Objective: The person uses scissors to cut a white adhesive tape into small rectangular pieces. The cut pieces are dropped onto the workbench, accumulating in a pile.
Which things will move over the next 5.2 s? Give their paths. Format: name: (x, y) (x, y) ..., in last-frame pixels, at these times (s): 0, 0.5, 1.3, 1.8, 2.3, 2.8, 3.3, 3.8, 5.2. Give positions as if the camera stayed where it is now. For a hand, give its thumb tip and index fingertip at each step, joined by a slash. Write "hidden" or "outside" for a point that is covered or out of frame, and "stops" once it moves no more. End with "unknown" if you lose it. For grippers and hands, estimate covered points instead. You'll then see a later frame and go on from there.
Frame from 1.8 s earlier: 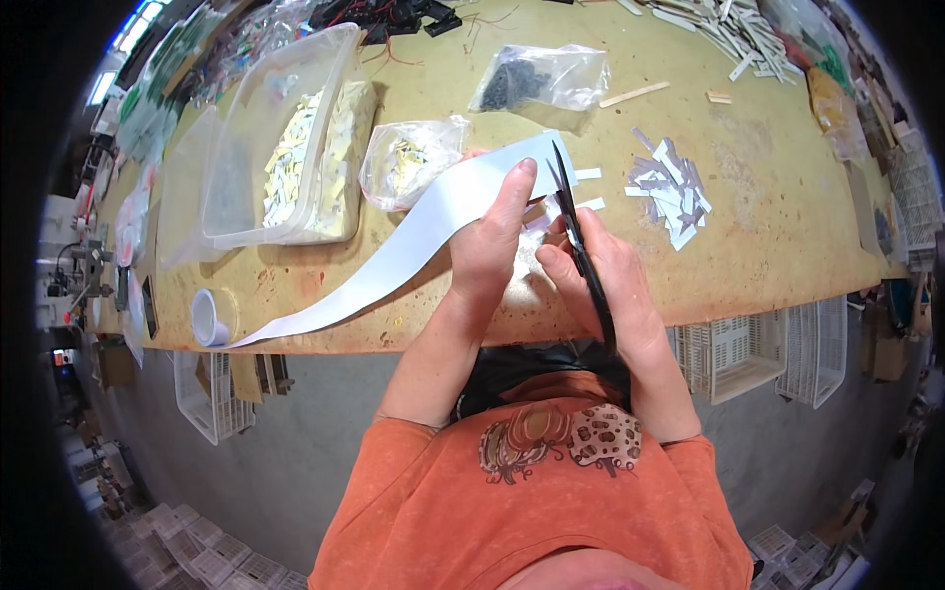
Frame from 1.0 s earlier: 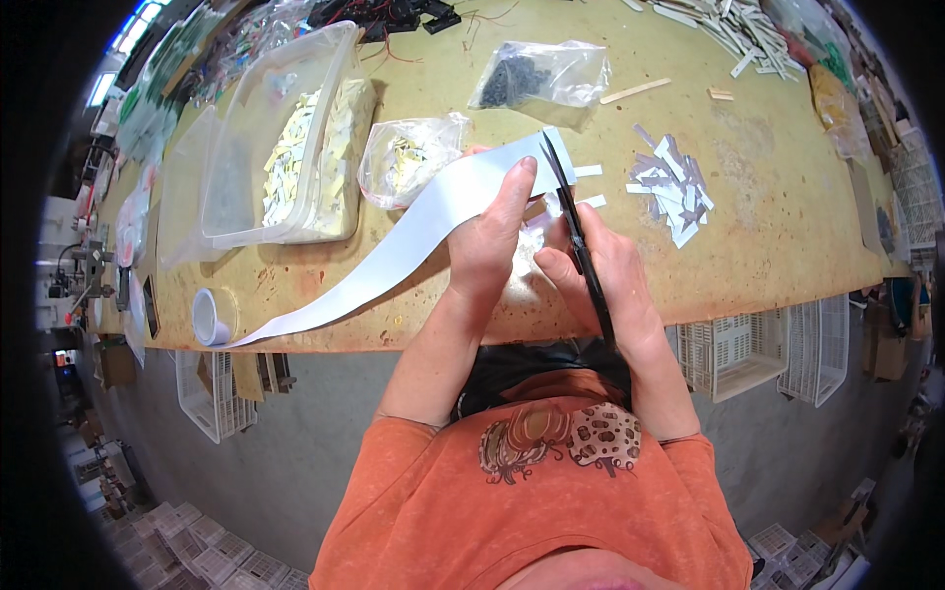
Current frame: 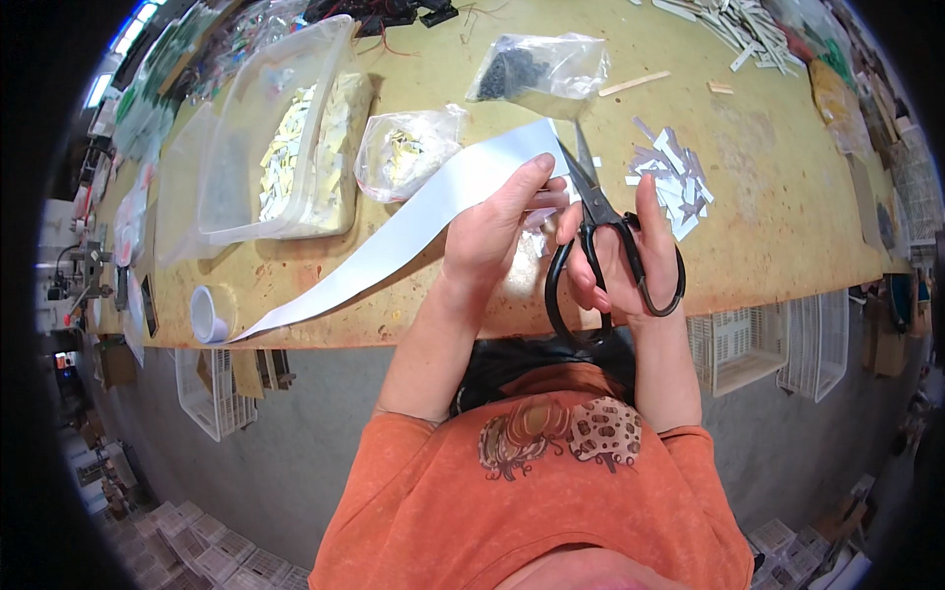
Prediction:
black scissors: (602, 218) (619, 190) (580, 226) (580, 225) (580, 225) (580, 225) (608, 191) (610, 202) (582, 227)
left hand: (541, 161)/(556, 159) (571, 180)/(568, 169) (528, 154)/(523, 148) (534, 160)/(530, 154) (535, 159)/(530, 152) (537, 158)/(529, 150) (550, 167)/(549, 152) (517, 155)/(527, 146) (539, 163)/(537, 154)
right hand: (650, 174)/(564, 226) (586, 178)/(584, 180) (541, 238)/(567, 226) (534, 239)/(570, 220) (531, 243)/(570, 226) (535, 234)/(568, 231) (575, 181)/(572, 180) (608, 187)/(571, 204) (541, 239)/(567, 224)

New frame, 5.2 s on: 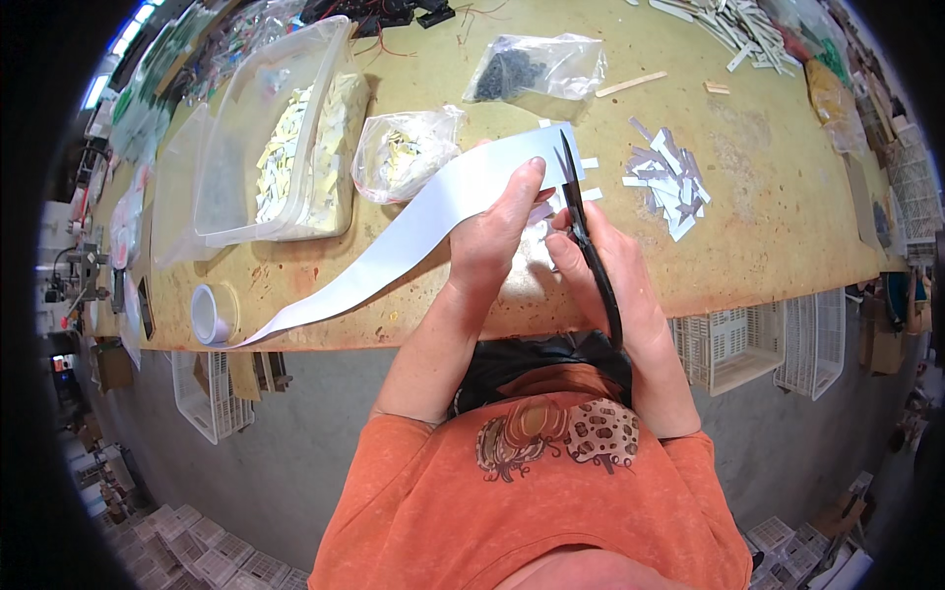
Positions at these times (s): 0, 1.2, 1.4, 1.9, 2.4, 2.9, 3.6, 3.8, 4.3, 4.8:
black scissors: (579, 227) (577, 221) (593, 224) (590, 248) (623, 184) (588, 226) (599, 225) (606, 223) (580, 241) (590, 228)
left hand: (536, 164)/(534, 155) (533, 165)/(533, 159) (532, 150)/(544, 153) (521, 148)/(527, 139) (549, 172)/(564, 182) (528, 158)/(528, 140) (518, 152)/(521, 134) (541, 158)/(545, 148) (525, 150)/(529, 134) (567, 186)/(583, 202)
right hand: (538, 240)/(564, 224) (556, 225)/(551, 236) (638, 188)/(550, 236) (604, 225)/(557, 268) (593, 172)/(586, 174) (561, 232)/(572, 232) (639, 193)/(560, 233) (651, 190)/(563, 226) (618, 210)/(535, 248) (634, 196)/(544, 232)

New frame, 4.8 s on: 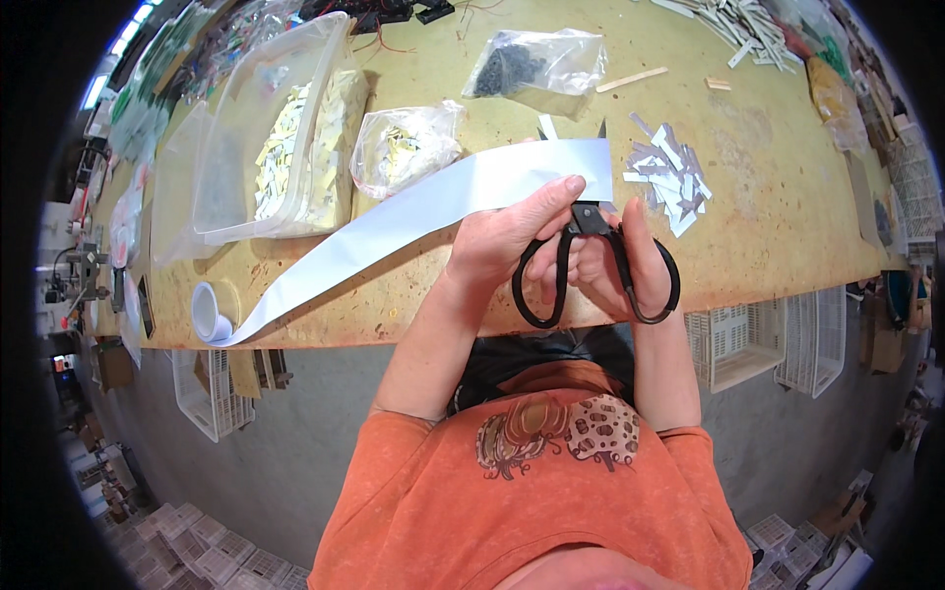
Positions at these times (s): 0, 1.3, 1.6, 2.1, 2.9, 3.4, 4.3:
black scissors: (591, 224) (616, 215) (578, 227) (581, 223) (581, 221) (597, 205) (636, 186)
roll of white tape with unrolled strip: (413, 214) (417, 236) (416, 234) (415, 235) (416, 234) (428, 240) (416, 216)
left hand: (567, 182)/(583, 198) (530, 160)/(533, 141) (540, 163)/(548, 147) (545, 167)/(553, 154) (547, 168)/(554, 158) (527, 159)/(541, 148) (544, 164)/(545, 150)
right hand: (635, 192)/(544, 229) (598, 210)/(583, 210) (540, 235)/(561, 220) (536, 232)/(566, 210) (528, 235)/(566, 217) (557, 203)/(574, 210) (616, 171)/(595, 181)

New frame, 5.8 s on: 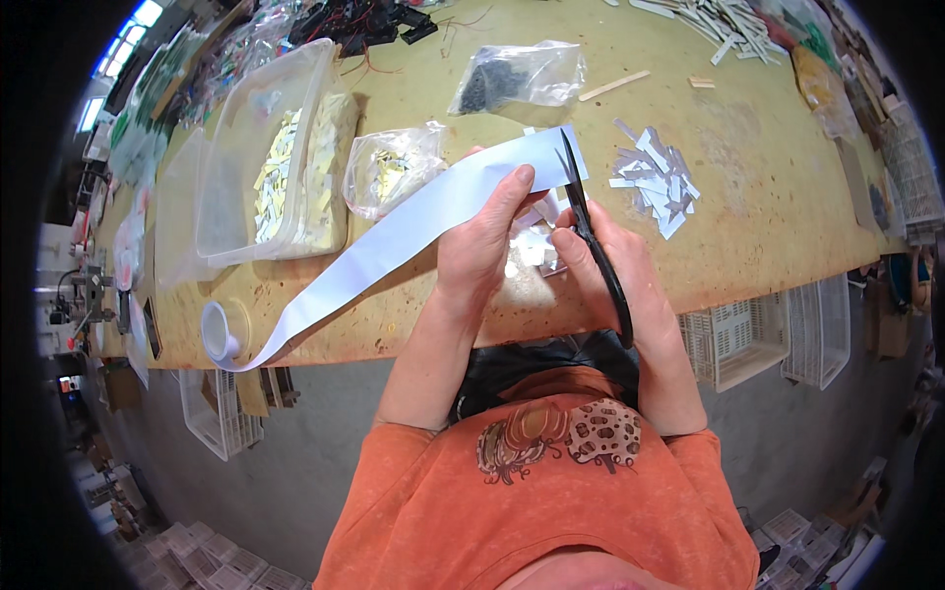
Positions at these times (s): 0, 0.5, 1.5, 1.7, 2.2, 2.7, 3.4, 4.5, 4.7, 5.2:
black scissors: (583, 226) (583, 225) (567, 228) (565, 229) (568, 228) (568, 226) (568, 226) (637, 166) (647, 175) (588, 227)
left hand: (523, 169)/(513, 153) (522, 168)/(512, 156) (514, 162)/(514, 147) (510, 166)/(520, 148) (520, 166)/(514, 154) (519, 166)/(514, 153) (515, 164)/(514, 151) (544, 181)/(572, 174) (533, 184)/(558, 172) (509, 163)/(509, 152)
right hand: (548, 235)/(568, 227) (539, 238)/(570, 230) (538, 237)/(552, 231) (527, 242)/(551, 230) (527, 242)/(551, 224) (525, 242)/(554, 228) (536, 227)/(550, 235) (598, 152)/(598, 152) (612, 159)/(611, 159) (569, 224)/(563, 233)

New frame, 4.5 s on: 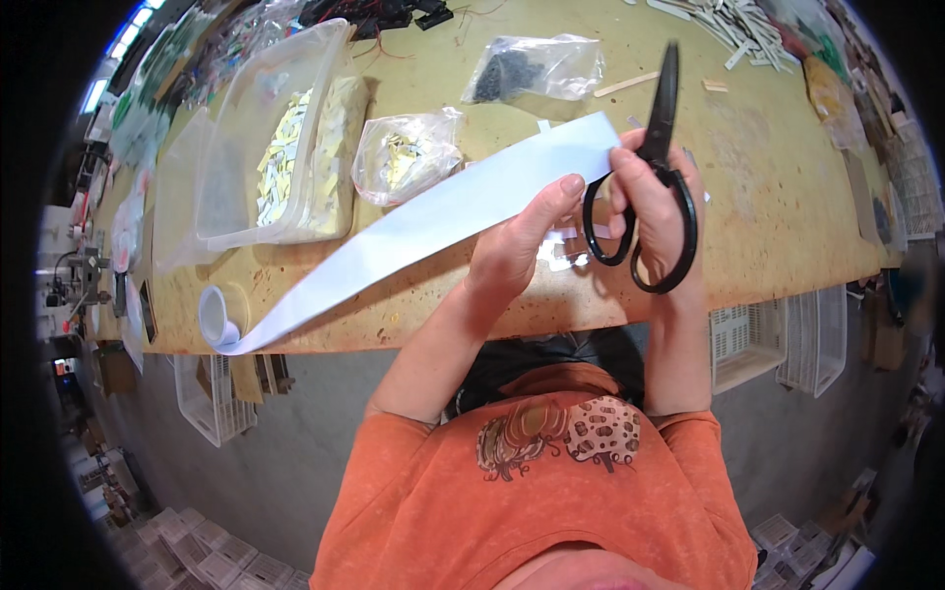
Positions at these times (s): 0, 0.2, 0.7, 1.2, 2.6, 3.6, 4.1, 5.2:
black scissors: (654, 165) (663, 174) (601, 223) (591, 224) (588, 223) (575, 228) (577, 226) (607, 182)
left hand: (560, 175)/(587, 170) (549, 178)/(573, 167) (524, 154)/(524, 144) (535, 158)/(530, 147) (537, 158)/(533, 148) (534, 158)/(531, 150) (534, 156)/(531, 149) (548, 165)/(558, 155)
right hand: (615, 148)/(614, 149) (629, 157)/(627, 156) (583, 220)/(573, 229) (554, 234)/(577, 225) (553, 226)/(570, 231) (534, 238)/(563, 226) (536, 237)/(563, 233) (570, 170)/(570, 176)

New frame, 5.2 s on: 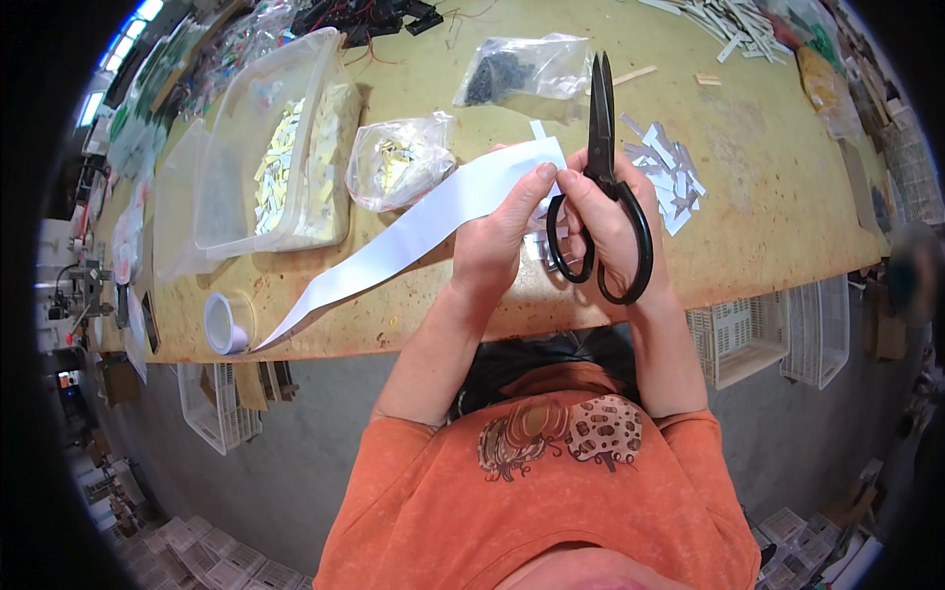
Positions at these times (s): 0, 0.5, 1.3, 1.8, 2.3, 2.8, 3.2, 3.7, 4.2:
black scissors: (601, 180) (623, 183) (587, 222) (583, 223) (583, 225) (627, 219) (631, 207) (644, 207) (622, 192)
roll of white tape with unrolled strip: (413, 233) (405, 215) (394, 211) (394, 209) (394, 208) (393, 204) (401, 198) (399, 203) (408, 199)
left hand: (541, 164)/(551, 155) (519, 161)/(538, 153) (528, 159)/(518, 144) (528, 160)/(520, 143) (526, 161)/(522, 142) (521, 159)/(526, 142) (530, 164)/(543, 144) (512, 154)/(523, 140) (536, 174)/(530, 155)
right hand: (563, 169)/(563, 175) (592, 167)/(581, 177) (551, 233)/(572, 224) (549, 232)/(568, 222) (545, 234)/(569, 218) (683, 184)/(585, 219) (678, 161)/(609, 178) (677, 179)/(589, 183) (584, 181)/(580, 183)

